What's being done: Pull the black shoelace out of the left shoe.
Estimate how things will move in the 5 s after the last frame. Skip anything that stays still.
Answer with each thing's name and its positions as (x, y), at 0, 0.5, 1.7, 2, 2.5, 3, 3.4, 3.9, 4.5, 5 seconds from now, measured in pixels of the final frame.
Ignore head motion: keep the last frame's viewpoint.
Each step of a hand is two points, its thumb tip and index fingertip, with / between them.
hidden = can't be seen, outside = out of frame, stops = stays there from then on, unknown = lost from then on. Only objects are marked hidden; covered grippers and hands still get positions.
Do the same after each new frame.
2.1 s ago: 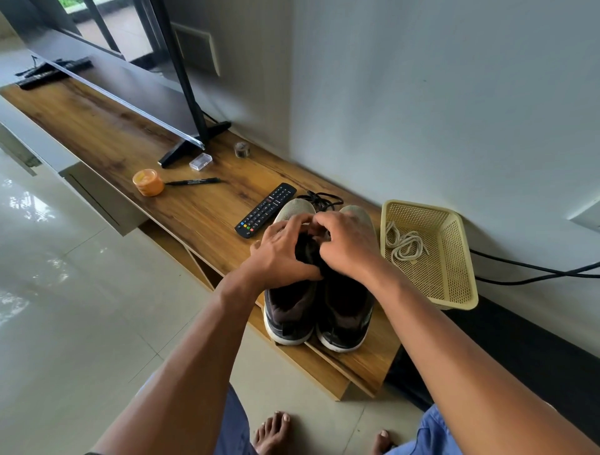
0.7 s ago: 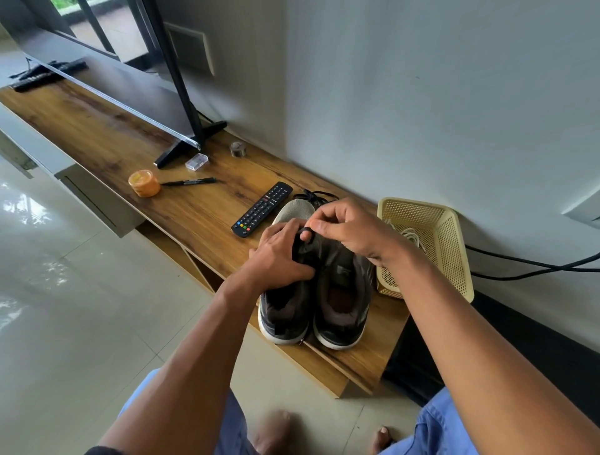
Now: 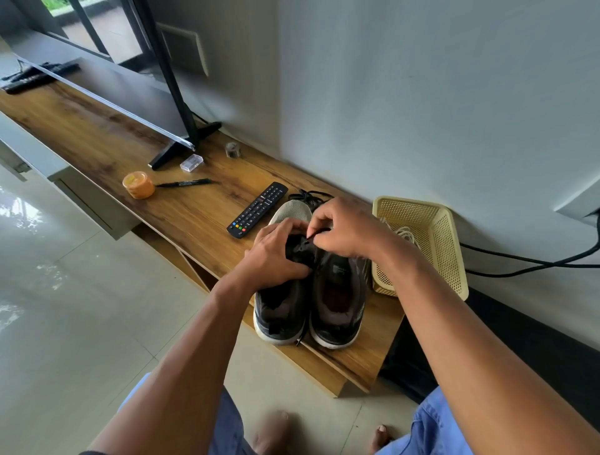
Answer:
black shoelace: (310, 236) (305, 234) (304, 224) (287, 238) (296, 235) (296, 234) (291, 235) (300, 240) (290, 217) (287, 227)
left hand: (310, 271)/(308, 227) (315, 265)/(311, 232) (320, 240)/(311, 218) (282, 218)/(288, 212) (299, 237)/(295, 239) (291, 213)/(290, 218) (273, 217)/(274, 217) (301, 231)/(290, 231) (274, 183)/(279, 194) (290, 223)/(299, 209)
right hand: (315, 240)/(305, 240) (306, 246)/(310, 228) (303, 221)/(301, 218) (295, 239)/(306, 238) (291, 252)/(299, 242) (282, 256)/(296, 236) (279, 257)/(294, 232) (285, 253)/(292, 234) (280, 254)/(293, 235) (281, 250)/(293, 241)

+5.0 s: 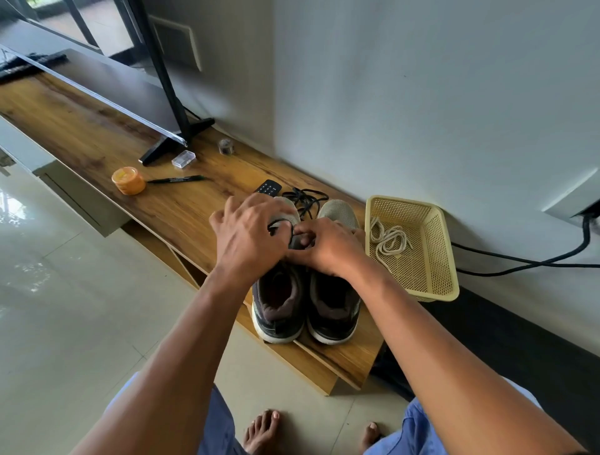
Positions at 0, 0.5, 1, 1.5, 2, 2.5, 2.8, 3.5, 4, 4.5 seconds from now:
black shoelace: (280, 224) (294, 242) (284, 238) (234, 266) (252, 278) (279, 232) (279, 232) (273, 227) (276, 226) (269, 237)
left hand: (283, 221)/(293, 207) (281, 236)/(300, 225) (285, 232)/(284, 231) (209, 188)/(216, 197) (280, 235)/(272, 225) (247, 246)/(267, 232) (255, 242)/(275, 228) (249, 231)/(263, 227) (262, 222)/(268, 223) (273, 245)/(271, 227)
right hand: (274, 247)/(286, 239) (278, 250)/(286, 229) (275, 251)/(287, 232) (277, 247)/(279, 231) (284, 245)/(283, 233) (303, 250)/(299, 236) (286, 253)/(301, 236) (296, 241)/(294, 245) (288, 224)/(290, 228) (274, 234)/(276, 227)

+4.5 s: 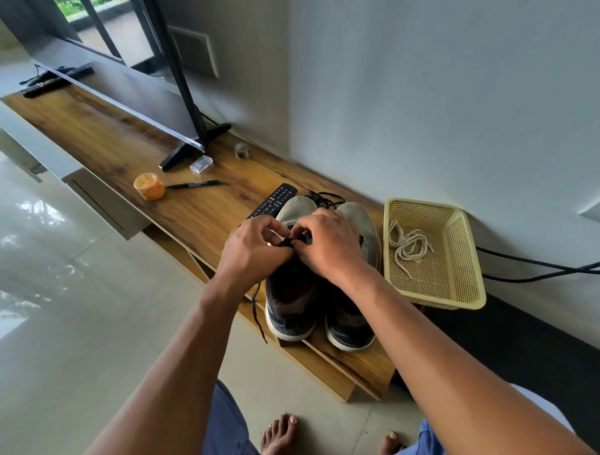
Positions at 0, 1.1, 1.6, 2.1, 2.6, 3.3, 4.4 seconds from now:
black shoelace: (285, 242) (295, 239) (292, 238) (304, 227) (305, 228) (294, 231) (289, 243)
left hand: (289, 250)/(287, 231) (284, 250)/(283, 250) (283, 254)/(283, 234) (278, 245)/(280, 242) (294, 234)/(294, 227) (291, 230)/(281, 235) (286, 238)/(280, 241)
right hand: (291, 239)/(292, 232) (294, 237)/(282, 230) (286, 234)/(289, 229) (310, 215)/(309, 216) (312, 212)/(310, 219) (294, 218)/(295, 226) (297, 242)/(291, 236)

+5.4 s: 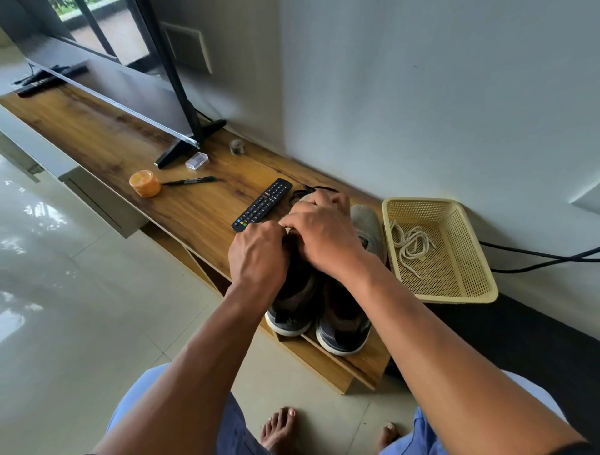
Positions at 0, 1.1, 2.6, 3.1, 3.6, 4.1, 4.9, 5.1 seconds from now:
black shoelace: (292, 236) (292, 238) (295, 237) (320, 233) (295, 241) (336, 225) (310, 232) (311, 227)
left hand: (277, 233)/(277, 235) (279, 234)/(277, 235) (283, 236)/(277, 239) (299, 238)/(279, 243) (278, 240)/(277, 247) (287, 230)/(278, 235) (289, 219)/(290, 218) (286, 218)/(288, 219)
right hand: (305, 233)/(278, 223) (304, 235)/(281, 227) (301, 230)/(289, 228) (338, 178)/(326, 172) (294, 228)/(293, 234) (349, 165)/(337, 173) (329, 241)/(315, 232) (325, 228)/(320, 227)

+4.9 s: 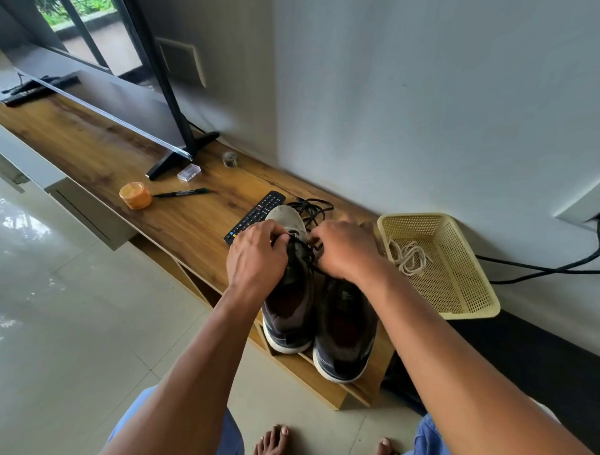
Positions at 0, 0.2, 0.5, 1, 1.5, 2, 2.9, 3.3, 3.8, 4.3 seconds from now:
grey and black sneaker: (290, 281) (289, 280) (289, 281) (288, 281) (285, 285) (281, 292) stops
black shoelace: (304, 245) (305, 240) (314, 222) (309, 248) (294, 240) (303, 251) (304, 255) (300, 251) (298, 233) (310, 235)
left hand: (282, 232)/(284, 231) (280, 231)/(281, 232) (282, 231)/(284, 230) (286, 230)/(288, 230) (298, 257)/(298, 219) (304, 258)/(295, 225) (293, 266)/(296, 231) (294, 263)/(289, 229) (293, 264)/(285, 230) (290, 265)/(289, 229)
right hand: (323, 254)/(309, 244) (319, 241)/(314, 239) (332, 207)/(321, 211) (308, 230)/(307, 229) (293, 239)/(293, 238) (300, 237)/(310, 246) (298, 243)/(306, 248) (302, 233)/(298, 245) (304, 238)/(288, 231) (323, 242)/(296, 236)

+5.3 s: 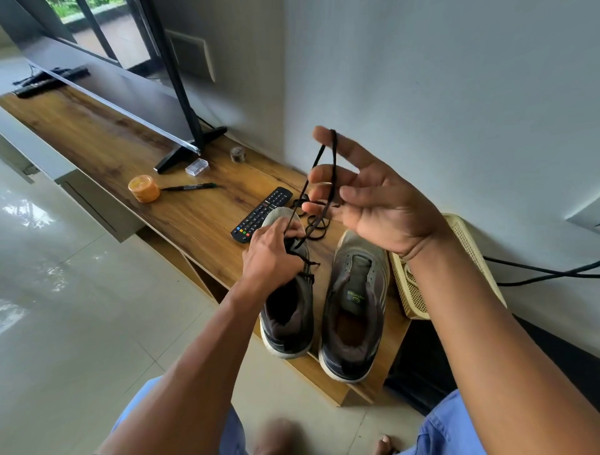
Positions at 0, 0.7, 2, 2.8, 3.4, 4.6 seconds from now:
black shoelace: (326, 183) (324, 174) (331, 220) (311, 250) (294, 240) (275, 241)
left hand: (295, 264)/(301, 230) (294, 258)/(296, 226) (300, 241)/(298, 229) (293, 259)/(306, 235) (274, 246)/(282, 234) (269, 241)/(275, 231)
right hand: (332, 203)/(308, 151) (331, 208)/(303, 129) (340, 208)/(329, 203) (305, 228)/(312, 242) (297, 248)/(295, 235) (280, 252)/(282, 242)

